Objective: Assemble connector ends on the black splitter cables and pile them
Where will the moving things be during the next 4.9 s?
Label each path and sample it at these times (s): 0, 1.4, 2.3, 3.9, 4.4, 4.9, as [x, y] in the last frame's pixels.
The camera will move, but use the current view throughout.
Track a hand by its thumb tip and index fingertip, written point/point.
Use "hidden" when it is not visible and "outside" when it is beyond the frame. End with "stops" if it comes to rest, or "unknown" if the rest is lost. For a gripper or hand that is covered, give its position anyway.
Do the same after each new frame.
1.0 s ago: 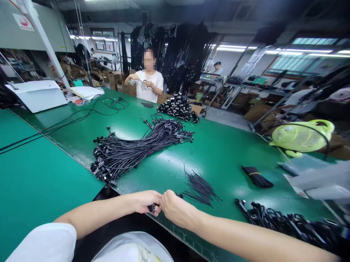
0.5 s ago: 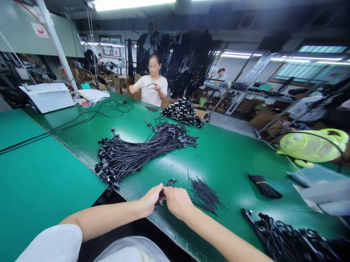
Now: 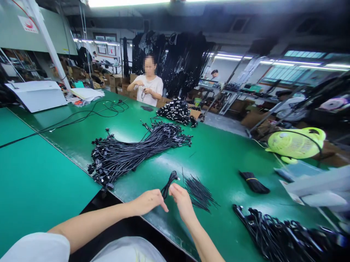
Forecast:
black splitter cable: [168, 186] [183, 190] [283, 244] hidden hidden hidden
black splitter cable: hidden hidden hidden [115, 114] [150, 180] [152, 161]
left hand: [165, 192]/[165, 209] [188, 191]/[185, 192] [174, 192]/[173, 188] [67, 138]/[69, 147] [140, 178]/[141, 186] [137, 149]/[141, 153]
right hand: [167, 187]/[169, 198] [182, 201]/[187, 193] [278, 243]/[283, 233] [171, 125]/[174, 128] [174, 176]/[175, 180] [177, 201]/[175, 204]

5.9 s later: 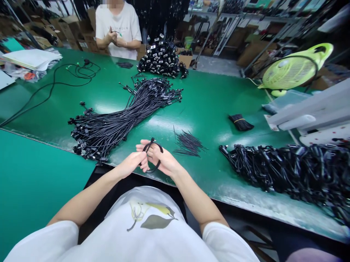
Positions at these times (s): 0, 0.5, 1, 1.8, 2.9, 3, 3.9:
black splitter cable: [153, 155] [153, 159] [155, 160] [152, 159] [158, 167] [155, 170] [162, 171]
left hand: [148, 152]/[142, 164] [154, 162]/[158, 164] [158, 168]/[162, 168] [154, 178]/[162, 161] [161, 165]/[159, 175] [160, 161]/[161, 174] [166, 170]/[158, 175]
right hand: [153, 148]/[145, 147] [145, 149]/[142, 151] [149, 145]/[149, 153] [146, 146]/[148, 157] [155, 140]/[156, 147] [157, 140]/[158, 146] [165, 171]/[166, 173]

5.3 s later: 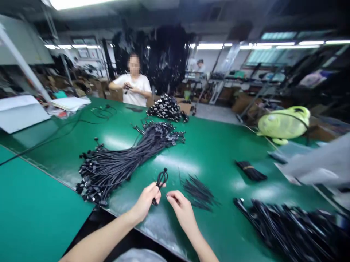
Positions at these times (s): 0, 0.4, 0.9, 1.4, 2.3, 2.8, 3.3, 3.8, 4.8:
black splitter cable: [160, 184] [156, 198] [151, 217] [156, 188] [160, 202] [179, 197] [210, 208] [304, 228] hidden
left hand: [160, 183]/[165, 184] [159, 200]/[160, 207] [164, 218]/[161, 213] [153, 177]/[157, 185] [170, 202]/[173, 213] [183, 201]/[182, 198] [176, 210]/[177, 197] [125, 166]/[122, 156] [118, 171]/[119, 161]
right hand: [167, 193]/[165, 196] [162, 204]/[154, 200] [163, 215]/[165, 211] [159, 187]/[160, 196] [169, 206]/[169, 208] [183, 215]/[179, 211] [225, 218]/[219, 212] [288, 219]/[301, 215] [131, 147]/[132, 147]

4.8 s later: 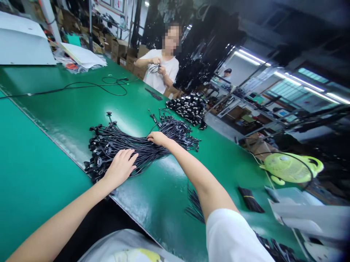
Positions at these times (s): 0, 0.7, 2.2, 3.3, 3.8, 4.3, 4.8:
black splitter cable: hidden hidden [133, 132] [177, 170] [179, 176] [186, 218] [192, 214]
left hand: [135, 165]/[138, 155] [130, 160]/[128, 143] unknown
right hand: [149, 140]/[149, 140] [163, 151]/[153, 151] [176, 175]/[174, 170] [218, 198]/[210, 190] [195, 222]/[191, 214] [193, 217]/[188, 208] [215, 224]/[199, 226]

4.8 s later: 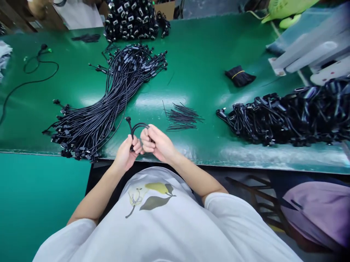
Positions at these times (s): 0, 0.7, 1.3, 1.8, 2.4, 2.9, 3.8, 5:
black splitter cable: [137, 131] [146, 142] [154, 145] [153, 146] [151, 157] [153, 157] [144, 130] [136, 158]
left hand: [132, 133]/[133, 146] [150, 150]/[154, 151] [159, 155]/[160, 154] [153, 143]/[156, 152] [153, 153]/[149, 160] [156, 151]/[153, 159] [146, 135]/[144, 143] [149, 156]/[145, 150]
right hand: [148, 124]/[147, 134] [141, 131]/[141, 130] [147, 125]/[147, 129] [152, 119]/[150, 130] [154, 153]/[157, 155] [156, 152]/[158, 154] [191, 115]/[190, 116] [148, 151]/[152, 150]

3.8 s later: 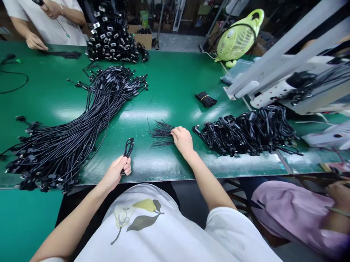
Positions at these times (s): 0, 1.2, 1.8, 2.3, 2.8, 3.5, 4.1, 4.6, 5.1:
black splitter cable: [128, 151] [119, 183] [131, 185] [126, 146] [127, 161] [145, 155] [162, 148] [224, 138] [204, 140]
left hand: [130, 156]/[128, 164] [133, 179]/[129, 172] [139, 182]/[138, 180] [125, 143]/[131, 144] [132, 156]/[139, 157] [144, 159]/[146, 154] [159, 154]/[164, 141] [155, 160]/[166, 153] [148, 171]/[159, 165]
right hand: [171, 133]/[170, 133] [132, 172]/[136, 170] [144, 176]/[147, 177] [129, 152]/[130, 159] [133, 167]/[137, 172] [138, 160]/[143, 168] [155, 155]/[158, 142] [221, 136]/[226, 133] [198, 150]/[203, 142]

